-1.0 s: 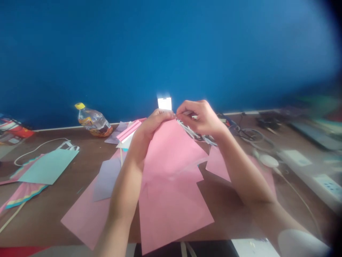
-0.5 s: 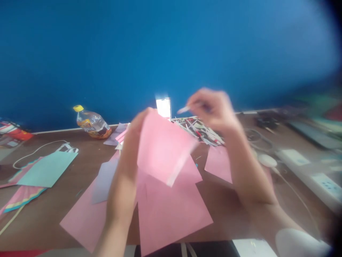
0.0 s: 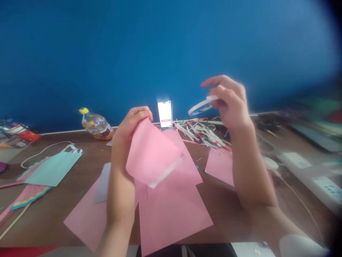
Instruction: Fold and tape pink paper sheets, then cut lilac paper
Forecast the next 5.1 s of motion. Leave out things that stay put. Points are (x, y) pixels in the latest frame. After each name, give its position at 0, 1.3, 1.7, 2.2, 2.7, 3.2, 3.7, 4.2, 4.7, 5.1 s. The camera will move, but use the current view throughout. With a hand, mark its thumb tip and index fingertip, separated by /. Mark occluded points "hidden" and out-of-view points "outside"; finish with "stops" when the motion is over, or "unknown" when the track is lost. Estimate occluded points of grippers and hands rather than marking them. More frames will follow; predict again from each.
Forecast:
pink paper sheet with taped edges: (153, 153) (150, 158) (180, 162) (183, 159) (185, 153) (187, 152) (190, 152) (188, 152) (186, 156) (184, 159)
white tape backing strip: (200, 106) (190, 115) hidden hidden hidden hidden hidden hidden hidden hidden
left hand: (154, 114)/(151, 123) (164, 123)/(162, 130) (181, 133)/(175, 138) (178, 128)/(173, 136) (176, 131)/(174, 136) (175, 133)/(170, 138) (172, 135)/(171, 138) (171, 134)/(170, 137) (173, 136)/(172, 138) (173, 138)/(171, 140)
right hand: (213, 86)/(203, 89) (191, 107)/(194, 110) (200, 118)/(199, 119) (184, 122)/(184, 121) (185, 131)/(182, 125) (183, 129)/(182, 125) (185, 129)/(183, 125) (184, 126)/(182, 124) (179, 135)/(179, 136) (182, 138)/(183, 139)

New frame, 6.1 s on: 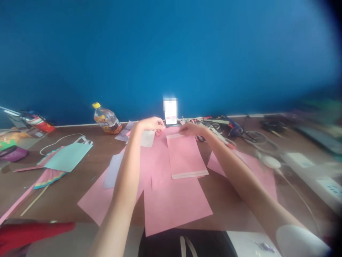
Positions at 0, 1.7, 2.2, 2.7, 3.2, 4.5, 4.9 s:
pink paper sheet with taped edges: (185, 155) (192, 158) stops
lilac paper sheet: (114, 170) (142, 136) (143, 112) (175, 138) hidden (178, 140) (179, 140)
left hand: (163, 130)/(164, 128) (140, 127)/(134, 125) (139, 111)/(137, 112) (172, 126)/(168, 126) unknown
right hand: (183, 133)/(180, 135) (202, 129)/(201, 130) (208, 130)/(208, 130) unknown

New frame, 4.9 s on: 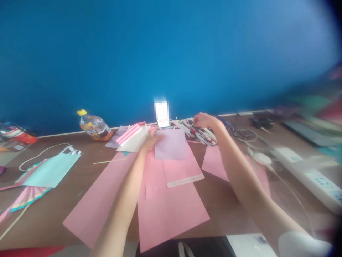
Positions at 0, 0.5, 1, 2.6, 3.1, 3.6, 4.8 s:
lilac paper sheet: (171, 144) (171, 144) (172, 147) (171, 151) (171, 155) hidden (226, 222)
black-handled scissors: (192, 124) (192, 115) (177, 112) (162, 129) (160, 133) (155, 128) (144, 164)
right hand: (197, 126)/(194, 126) (194, 111)/(192, 110) (183, 107)/(182, 106) (162, 132)/(163, 128) (162, 133)/(162, 134) (160, 129)/(155, 125) (152, 160)/(147, 161)

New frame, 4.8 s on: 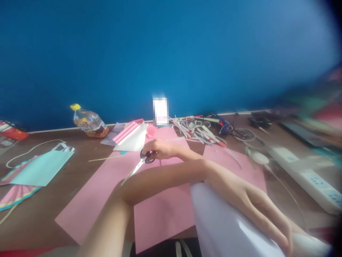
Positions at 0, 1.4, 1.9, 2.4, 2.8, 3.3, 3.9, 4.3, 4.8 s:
lilac paper sheet: (227, 225) (166, 150) (168, 141) stops
black-handled scissors: (141, 163) (174, 122) (185, 132) (191, 140) (192, 143) stops
left hand: (284, 250)/outside (165, 140)/(166, 138) (160, 131)/(160, 131) (159, 127)/(160, 131) (156, 126)/(158, 132) stops
right hand: (149, 159)/(145, 160) (168, 128)/(172, 126) (181, 136)/(189, 139) (189, 141)/(199, 144) (190, 147)/(199, 150) stops

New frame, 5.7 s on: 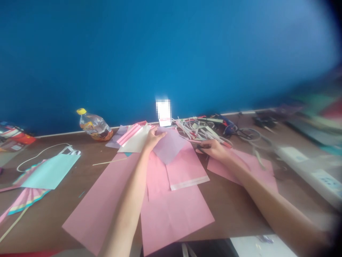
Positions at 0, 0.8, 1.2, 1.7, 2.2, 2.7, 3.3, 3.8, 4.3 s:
lilac paper sheet: (170, 146) (173, 147) (174, 146) (173, 145) (175, 148) (175, 149) (176, 150) stops
left hand: (166, 132)/(162, 129) (169, 133)/(168, 132) (170, 134)/(169, 132) (170, 135)/(169, 132) (172, 135)/(172, 132) (174, 137)/(174, 133) (176, 138)/(175, 136) stops

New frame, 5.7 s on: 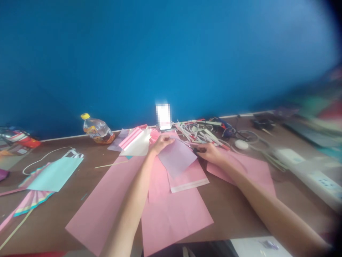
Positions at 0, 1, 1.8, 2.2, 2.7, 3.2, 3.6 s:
lilac paper sheet: (177, 156) (177, 159) (176, 161) (176, 161) (176, 161) (171, 150) (172, 135)
black-handled scissors: (194, 148) (193, 148) (192, 149) (192, 148) (210, 126) (190, 112) (183, 121)
left hand: (175, 140)/(172, 143) (177, 142)/(174, 146) (178, 143)/(174, 147) (178, 143)/(175, 146) (178, 142)/(175, 146) (173, 134)/(170, 136) (165, 120)/(162, 124)
right hand: (195, 152)/(205, 153) (194, 153)/(202, 155) (193, 153)/(201, 155) (193, 152)/(200, 154) (206, 123)/(206, 130) (188, 118)/(195, 122) (184, 128)/(186, 127)

